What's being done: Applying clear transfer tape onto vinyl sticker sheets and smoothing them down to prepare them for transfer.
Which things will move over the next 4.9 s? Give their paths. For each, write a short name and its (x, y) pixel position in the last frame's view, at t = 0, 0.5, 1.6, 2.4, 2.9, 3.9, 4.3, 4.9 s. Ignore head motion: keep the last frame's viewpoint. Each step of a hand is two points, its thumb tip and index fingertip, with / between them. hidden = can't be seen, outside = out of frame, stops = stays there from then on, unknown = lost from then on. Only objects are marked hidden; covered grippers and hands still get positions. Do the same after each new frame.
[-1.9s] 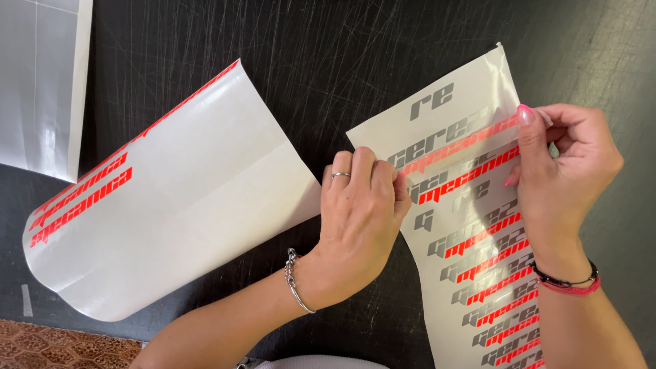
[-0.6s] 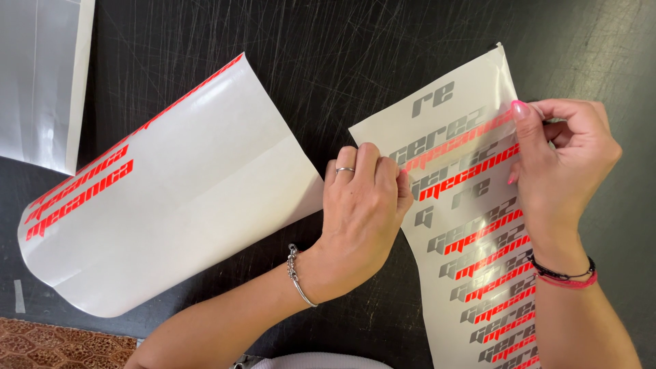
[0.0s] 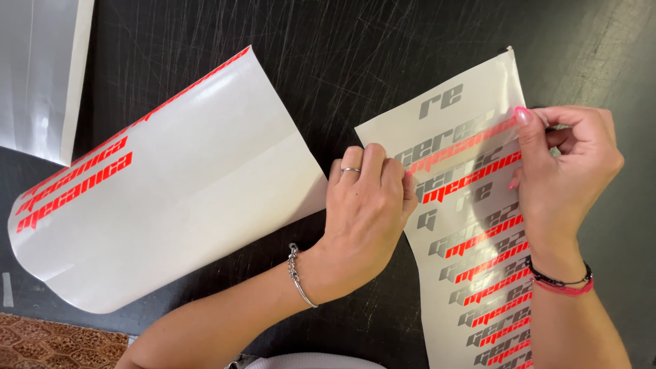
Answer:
left hand: (400, 166)/(388, 188) (398, 168)/(388, 188) (399, 172)/(424, 161) (393, 192)/(395, 181) (389, 196)/(400, 173) (392, 194)/(397, 176) (392, 194)/(398, 178) (382, 207)/(395, 190)
right hand: (525, 109)/(531, 128) (524, 108)/(531, 129) (525, 108)/(532, 127) (527, 110)/(534, 127) (527, 109)/(534, 127) (527, 110)/(534, 127) (535, 111)/(557, 108) (421, 188)/(411, 168)

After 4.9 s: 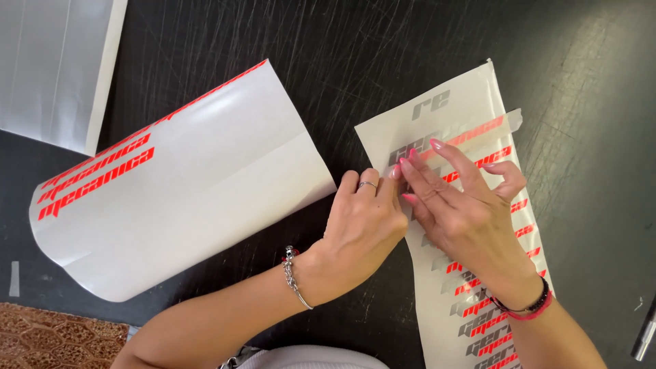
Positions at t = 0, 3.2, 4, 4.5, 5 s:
left hand: (378, 201)/(390, 185) (378, 181)/(382, 182) (395, 198)/(401, 175) (388, 177)/(390, 159) (390, 177)/(393, 154)
right hand: (414, 181)/(405, 161) (550, 213)/(530, 199) (406, 173)/(417, 175) (401, 173)/(412, 173) (409, 172)/(420, 180)

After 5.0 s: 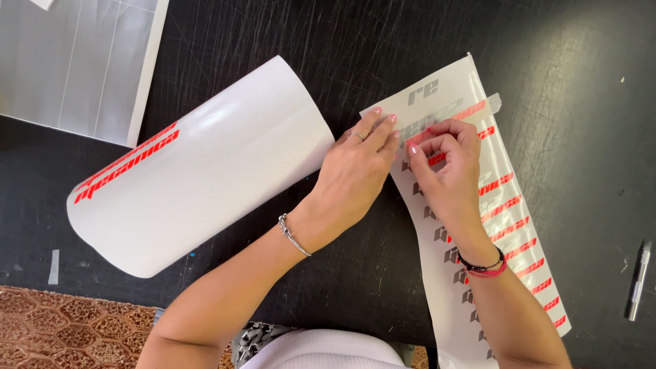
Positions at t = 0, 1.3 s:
left hand: (392, 156)/(393, 135) (412, 187)/(409, 137)

